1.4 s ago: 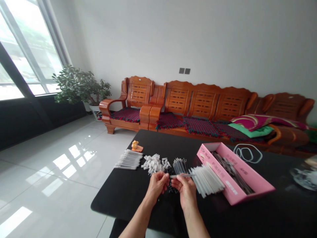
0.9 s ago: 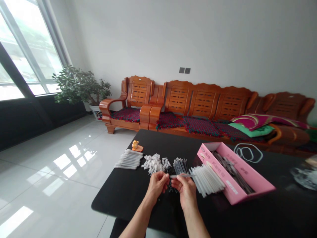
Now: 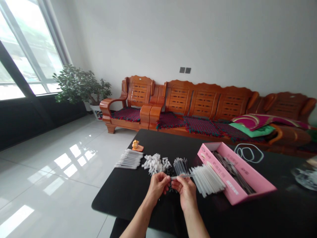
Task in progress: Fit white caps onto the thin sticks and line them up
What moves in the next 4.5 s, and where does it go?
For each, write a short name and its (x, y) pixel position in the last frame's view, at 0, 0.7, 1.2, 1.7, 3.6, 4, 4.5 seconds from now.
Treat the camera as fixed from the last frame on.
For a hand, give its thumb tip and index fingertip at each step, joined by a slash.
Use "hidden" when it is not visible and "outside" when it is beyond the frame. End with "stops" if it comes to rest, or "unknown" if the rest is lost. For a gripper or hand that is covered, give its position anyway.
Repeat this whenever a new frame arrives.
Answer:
translucent pen barrel: (181, 177) (185, 183) (182, 186) (166, 180) hidden (132, 154) hidden
left hand: (171, 176)/(169, 182) (153, 173)/(154, 173) (154, 174)/(155, 170) (157, 165)/(156, 165) unknown
right hand: (177, 176)/(180, 176) (184, 178)/(184, 181) (181, 178)/(179, 181) (170, 184)/(169, 191) (175, 184)/(173, 188) (180, 185)/(178, 187) (201, 187)/(200, 186)

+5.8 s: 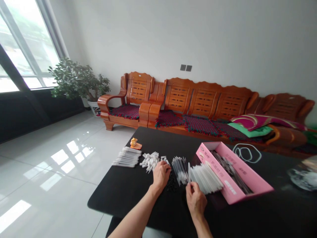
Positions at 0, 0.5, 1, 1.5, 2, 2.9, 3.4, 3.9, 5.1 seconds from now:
thin ink refill: hidden hidden hidden hidden hidden hidden (166, 155) (162, 169) (173, 181)
left hand: (169, 169)/(172, 169) (173, 169)/(173, 170) (175, 168)/(172, 166) (173, 165)/(172, 165) (174, 166)/(173, 163) (173, 166)/(171, 161) (167, 152)/(167, 155) (166, 162)/(165, 162) (173, 178)/(173, 181)
right hand: (189, 184)/(189, 185) (189, 184)/(189, 185) (189, 184)/(188, 185) (189, 184)/(189, 185) (189, 184)/(189, 185) (189, 183)/(188, 185) (189, 184)/(189, 185) (179, 178)/(179, 181) (180, 172)/(180, 174)

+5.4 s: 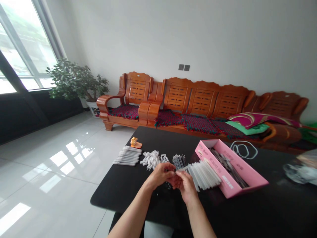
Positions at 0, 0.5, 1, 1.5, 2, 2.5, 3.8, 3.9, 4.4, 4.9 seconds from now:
translucent pen barrel: (186, 169) (188, 169) (190, 169) (187, 172) (183, 175) (178, 174) stops
left hand: (176, 171)/(176, 169) (158, 149)/(166, 150) (151, 187)/(150, 172) (150, 194)/(152, 186) (159, 178)/(160, 173) (158, 169)/(158, 167) (164, 173)/(165, 174) (164, 173)/(165, 174) (166, 173)/(165, 174) (167, 173)/(165, 178)
right hand: (177, 170)/(176, 173) (182, 169)/(182, 170) (188, 171)/(189, 170) (183, 172)/(183, 170) (178, 177)/(177, 175) (175, 173)/(172, 173) (173, 171)/(170, 172) stops

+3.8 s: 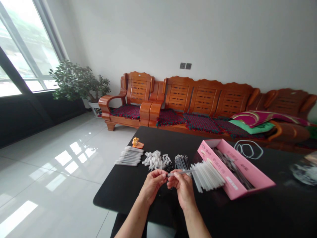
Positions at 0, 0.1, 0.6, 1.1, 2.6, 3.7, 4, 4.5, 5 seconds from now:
left hand: (166, 174)/(167, 175) (167, 174)/(167, 175) (168, 174)/(168, 175) (169, 174)/(167, 178) (169, 174)/(168, 174) (168, 173)/(167, 180) (169, 174)/(167, 176) (172, 178)/(167, 181) (171, 178)/(168, 185)
right hand: (175, 172)/(173, 172) (175, 172)/(173, 172) (175, 172)/(173, 172) (175, 172)/(173, 172) (176, 171)/(174, 173) (175, 171)/(173, 175) (176, 170)/(173, 177) (176, 172)/(174, 179) (176, 173)/(175, 180)

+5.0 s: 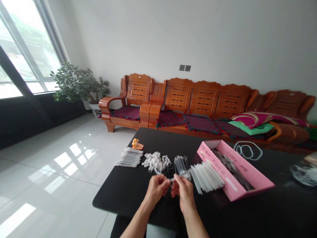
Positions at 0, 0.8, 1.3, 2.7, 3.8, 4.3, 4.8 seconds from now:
translucent pen barrel: (180, 176) (183, 181) (183, 182) (165, 180) (165, 178) (163, 176) (127, 158)
white pen cap: hidden hidden (146, 167) (155, 167) (158, 168) (158, 169) hidden
left hand: (171, 179)/(168, 186) (160, 177)/(161, 178) (147, 169)/(149, 169) (157, 165)/(156, 164) (161, 164)/(159, 170) (159, 166)/(159, 168) (123, 153)/(121, 154)
right hand: (175, 174)/(174, 182) (181, 177)/(181, 187) (180, 179)/(181, 189) (167, 182)/(165, 189) (168, 178)/(165, 187) (167, 177)/(163, 184) (173, 182)/(170, 186)

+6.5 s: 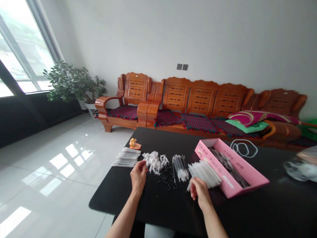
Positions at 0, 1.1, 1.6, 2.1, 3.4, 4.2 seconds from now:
translucent pen barrel: (190, 183) (189, 182) (190, 182) (190, 180) (180, 171) (183, 172)
thin ink refill: hidden hidden (175, 168) (166, 165) (167, 177) hidden
left hand: (146, 165)/(147, 163) (173, 168)/(173, 166) (170, 164)/(171, 163) (168, 165)/(166, 167) (155, 160)/(162, 160) (164, 176)/(163, 178)
right hand: (191, 179)/(192, 185) (189, 179)/(193, 187) (189, 179)/(193, 187) (189, 176)/(191, 183) (177, 171)/(177, 173) (183, 172)/(182, 172)

